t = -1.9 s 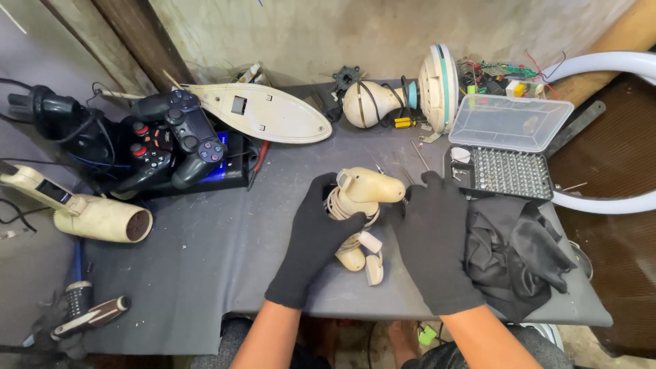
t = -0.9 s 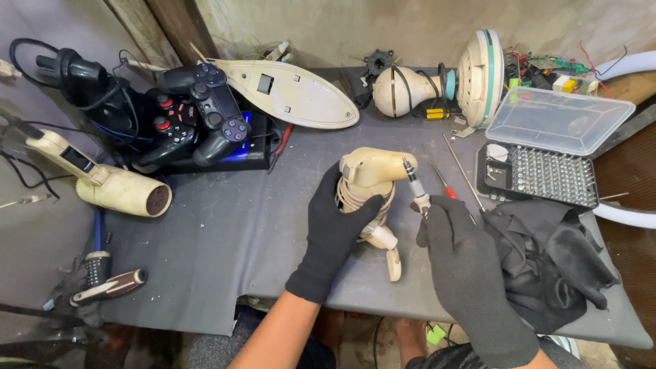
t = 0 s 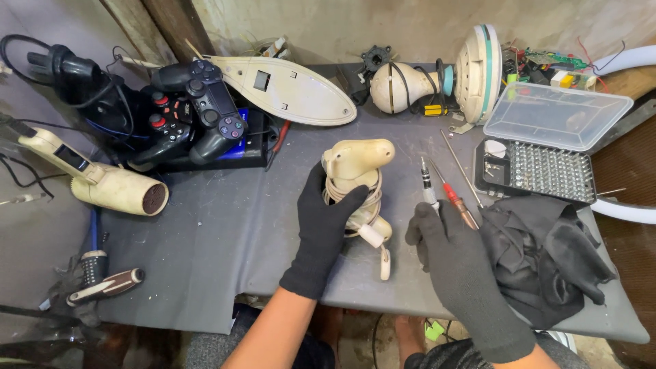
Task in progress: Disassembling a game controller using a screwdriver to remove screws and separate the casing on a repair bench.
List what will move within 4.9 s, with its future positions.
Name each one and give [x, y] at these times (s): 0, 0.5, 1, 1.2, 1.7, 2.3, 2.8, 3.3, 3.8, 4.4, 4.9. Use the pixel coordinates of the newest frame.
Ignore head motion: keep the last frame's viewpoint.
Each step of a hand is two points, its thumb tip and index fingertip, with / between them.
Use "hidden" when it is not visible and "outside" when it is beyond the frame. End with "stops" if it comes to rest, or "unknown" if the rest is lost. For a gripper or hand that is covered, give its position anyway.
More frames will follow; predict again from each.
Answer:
cream wired game controller: [356, 187] [345, 184] [335, 185] [318, 182] [296, 197] [314, 182] [311, 177] [312, 182] [337, 165] [337, 168] [322, 160]
gray and white precision screwdriver: [433, 203] [403, 227] [400, 244] [406, 242] [420, 229] [446, 227] [535, 208] [431, 212] [402, 208] [419, 212] [404, 226]
left hand: [364, 188]/[340, 158] [344, 176]/[322, 162] [285, 166]/[324, 158] [273, 168]/[314, 150] [270, 171]/[304, 141] [272, 171]/[276, 160] [286, 165]/[271, 158] [260, 168]/[299, 154] [315, 132]/[308, 114] [314, 157]/[300, 154] [296, 160]/[297, 157]
right hand: [425, 205]/[416, 228] [372, 245]/[393, 248] [378, 257]/[408, 265] [381, 258]/[386, 275] [389, 233]/[410, 276] [399, 243]/[426, 278] [500, 229]/[504, 241] [411, 223]/[429, 206] [375, 199]/[376, 202] [389, 197]/[391, 189] [380, 223]/[374, 217]

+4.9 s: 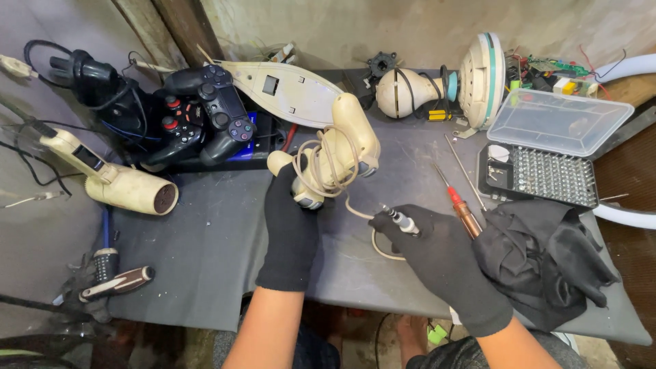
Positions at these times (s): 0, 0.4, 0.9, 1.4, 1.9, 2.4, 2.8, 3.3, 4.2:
cream wired game controller: [328, 160] [360, 196] [333, 176] [285, 148] [360, 218] [346, 203] [345, 198] [329, 189] [326, 179]
gray and white precision screwdriver: [407, 224] [450, 198] [492, 191] [442, 198] [465, 169] [450, 193] [397, 215] [462, 194] [404, 198]
left hand: [303, 159]/[304, 157] [332, 164]/[330, 146] [317, 165]/[298, 153] [261, 154]/[255, 149] [343, 189]/[339, 180] [335, 184]/[321, 169] [339, 180]/[318, 164] [322, 177]/[303, 159] [298, 171]/[288, 162]
right hand: [384, 222]/[378, 216] [427, 188]/[418, 194] [486, 167]/[457, 171] [425, 181]/[420, 194] [451, 149]/[430, 162] [425, 172]/[424, 155] [360, 233]/[393, 179] [430, 173]/[413, 191] [387, 188]/[403, 169]

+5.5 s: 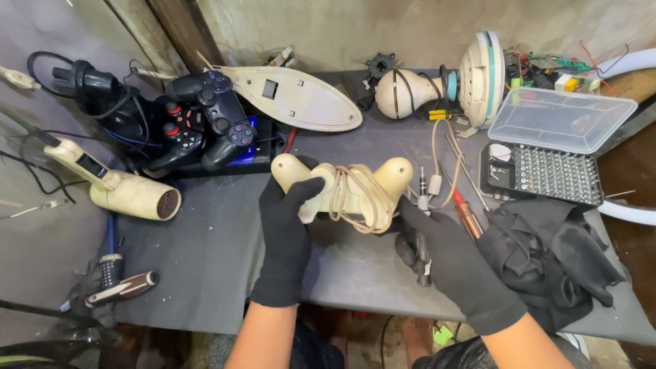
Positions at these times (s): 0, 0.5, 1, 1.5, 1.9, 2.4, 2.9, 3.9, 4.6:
cream wired game controller: [343, 194] [340, 208] [323, 170] [352, 196] [368, 215] [343, 183] [350, 207] [332, 195] [344, 186]
gray and white precision screwdriver: [423, 223] [489, 200] [424, 216] [413, 203] [450, 182] [464, 194] [422, 232] [462, 203] [374, 269]
left hand: [319, 183]/[316, 171] [333, 196]/[309, 177] [304, 171]/[289, 167] [325, 183]/[324, 169] [345, 200]/[344, 189] [324, 177]/[308, 170] [314, 184]/[315, 173] [310, 180]/[302, 176] [311, 181]/[302, 176]
right hand: [399, 192]/[397, 247] [476, 169]/[458, 174] [406, 191]/[379, 191] [393, 184]/[371, 189] [429, 172]/[402, 166] [447, 171]/[429, 162] [387, 231]/[370, 225] [430, 185]/[419, 191] [356, 225]/[357, 241]

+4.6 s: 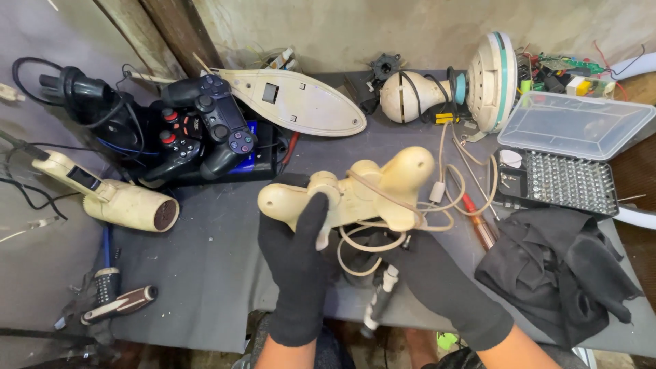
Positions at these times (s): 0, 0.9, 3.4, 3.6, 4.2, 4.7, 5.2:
cream wired game controller: [354, 200] [359, 220] [356, 202] stops
gray and white precision screwdriver: [385, 287] [394, 362] hidden hidden hidden [368, 288] [389, 213]
left hand: [319, 197]/[309, 189] [333, 192]/[327, 180] unknown
right hand: [365, 239]/[365, 254] [446, 173]/[434, 163] [406, 199]/[400, 180] [407, 200]/[400, 182] [403, 212]/[399, 192] [404, 205]/[417, 218] [388, 220]/[383, 195]

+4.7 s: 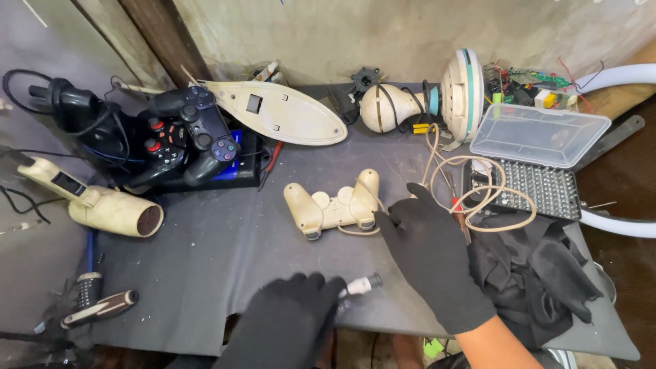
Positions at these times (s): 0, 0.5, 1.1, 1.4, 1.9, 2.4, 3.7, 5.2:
cream wired game controller: [334, 209] [334, 209] [335, 209] [340, 208] [338, 204] [338, 204] [298, 180] [357, 207]
gray and white precision screwdriver: [343, 291] [360, 217] [401, 188] [396, 189] [388, 191] [385, 189] [383, 209] [423, 173]
left hand: [328, 307]/[339, 284] [342, 219]/[352, 208] [327, 190]/[284, 181] [296, 175]/[291, 176] [328, 195]/[327, 190] [359, 334]/[360, 336] [270, 185]/[251, 179] [282, 222]/[305, 189]
right hand: [382, 211]/[395, 223] [365, 225]/[360, 201] [383, 198]/[407, 190] [378, 203]/[395, 211] [376, 208]/[393, 214] [376, 210]/[391, 215] [387, 226]/[402, 233] [388, 188]/[380, 184]

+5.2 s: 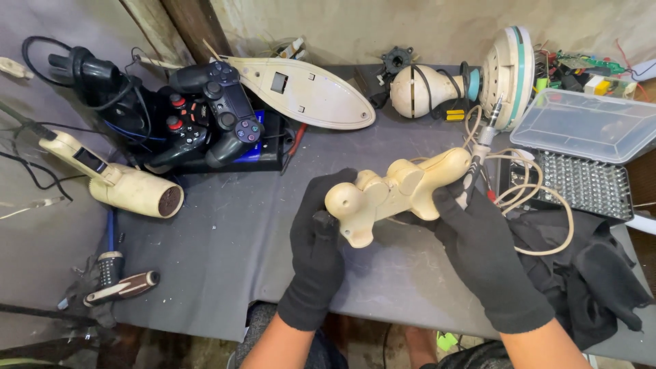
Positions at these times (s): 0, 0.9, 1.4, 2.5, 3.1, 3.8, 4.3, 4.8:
cream wired game controller: [391, 196] [377, 197] [375, 201] [360, 193] [357, 191] [368, 195] [370, 220] [375, 226]
gray and white precision screwdriver: [477, 161] [473, 167] [466, 164] [433, 199] [424, 217] [478, 200] [447, 237] [437, 244]
left hand: [315, 209]/[338, 174] [306, 186]/[327, 169] [369, 211]/[359, 170] [347, 177]/[332, 156] [318, 195]/[329, 181] [348, 194]/[349, 204] [352, 211]/[355, 222] [360, 219]/[362, 226]
right hand: [429, 177]/[416, 172] [425, 192]/[423, 192] [429, 197]/[432, 199] [435, 207]/[449, 189] [423, 224]/[437, 214] [488, 198]/[496, 193] [480, 237]/[467, 228] [463, 247]/[449, 235]

